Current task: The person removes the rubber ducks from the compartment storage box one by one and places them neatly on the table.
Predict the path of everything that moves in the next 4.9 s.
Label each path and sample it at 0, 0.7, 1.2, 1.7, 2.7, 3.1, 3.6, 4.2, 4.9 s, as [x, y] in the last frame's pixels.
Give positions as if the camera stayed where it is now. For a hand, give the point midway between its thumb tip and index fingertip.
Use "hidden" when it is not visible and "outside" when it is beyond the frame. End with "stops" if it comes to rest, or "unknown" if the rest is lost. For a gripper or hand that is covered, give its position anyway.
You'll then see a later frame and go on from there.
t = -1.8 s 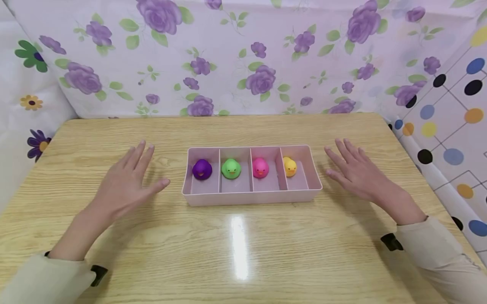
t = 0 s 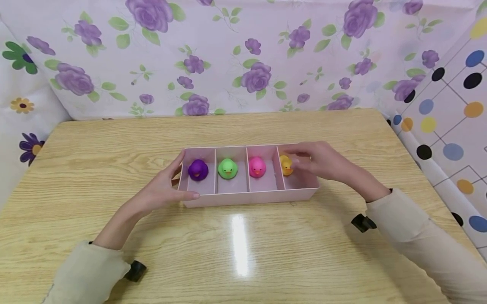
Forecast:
yellow rubber duck: [286, 165] [287, 166] [288, 167] [288, 167] [288, 166] [289, 162] [293, 156] [300, 148] [314, 143]
right hand: [283, 158] [280, 165] [280, 168] [281, 168] [281, 162] [284, 160] [290, 153] [297, 144] [310, 138]

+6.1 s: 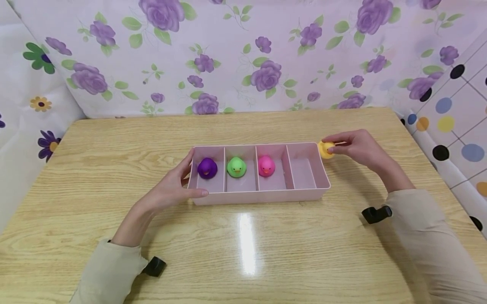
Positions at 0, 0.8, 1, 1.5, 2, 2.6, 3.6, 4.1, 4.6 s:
right hand: [321, 145] [318, 150] [318, 150] [321, 142] [324, 138] [312, 141] [287, 151] [275, 154] [264, 160]

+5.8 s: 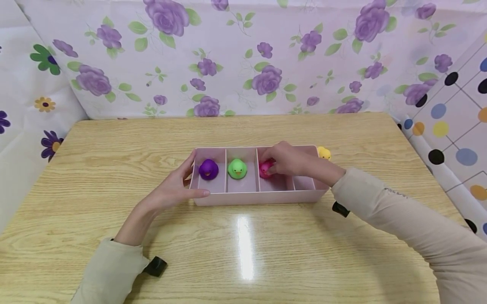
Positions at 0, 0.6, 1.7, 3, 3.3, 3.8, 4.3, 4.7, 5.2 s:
pink rubber duck: [266, 169] [267, 169] [270, 167] [289, 155] [294, 152] [306, 146] [314, 144] [318, 143] [324, 142]
right hand: [260, 171] [260, 169] [265, 164] [285, 151] [290, 148] [300, 142] [309, 140] [312, 139] [319, 138]

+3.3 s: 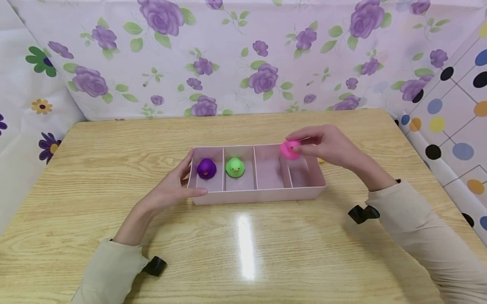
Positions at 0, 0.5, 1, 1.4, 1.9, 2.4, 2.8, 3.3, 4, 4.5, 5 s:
pink rubber duck: [291, 149] [302, 144] [311, 142] [315, 140] [321, 140] [327, 142] [332, 142] [338, 144] [339, 151] stops
right hand: [287, 146] [297, 139] [306, 138] [309, 137] [315, 135] [321, 138] [326, 137] [332, 139] [334, 146] stops

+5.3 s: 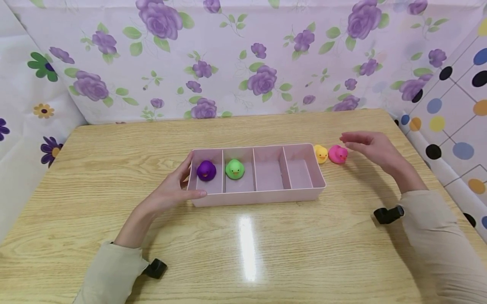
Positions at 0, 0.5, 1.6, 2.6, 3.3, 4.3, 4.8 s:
right hand: [338, 140] [332, 135] [301, 142] [270, 146] [241, 158] [230, 165] [227, 169]

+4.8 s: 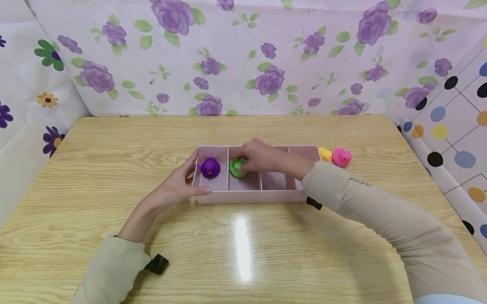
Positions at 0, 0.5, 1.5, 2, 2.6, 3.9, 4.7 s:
green rubber duck: [238, 168] [238, 169] [239, 168] [240, 166] [244, 168] [270, 160] [296, 152]
right hand: [233, 167] [234, 171] [231, 169] [231, 166] [235, 166] [263, 157] [290, 148]

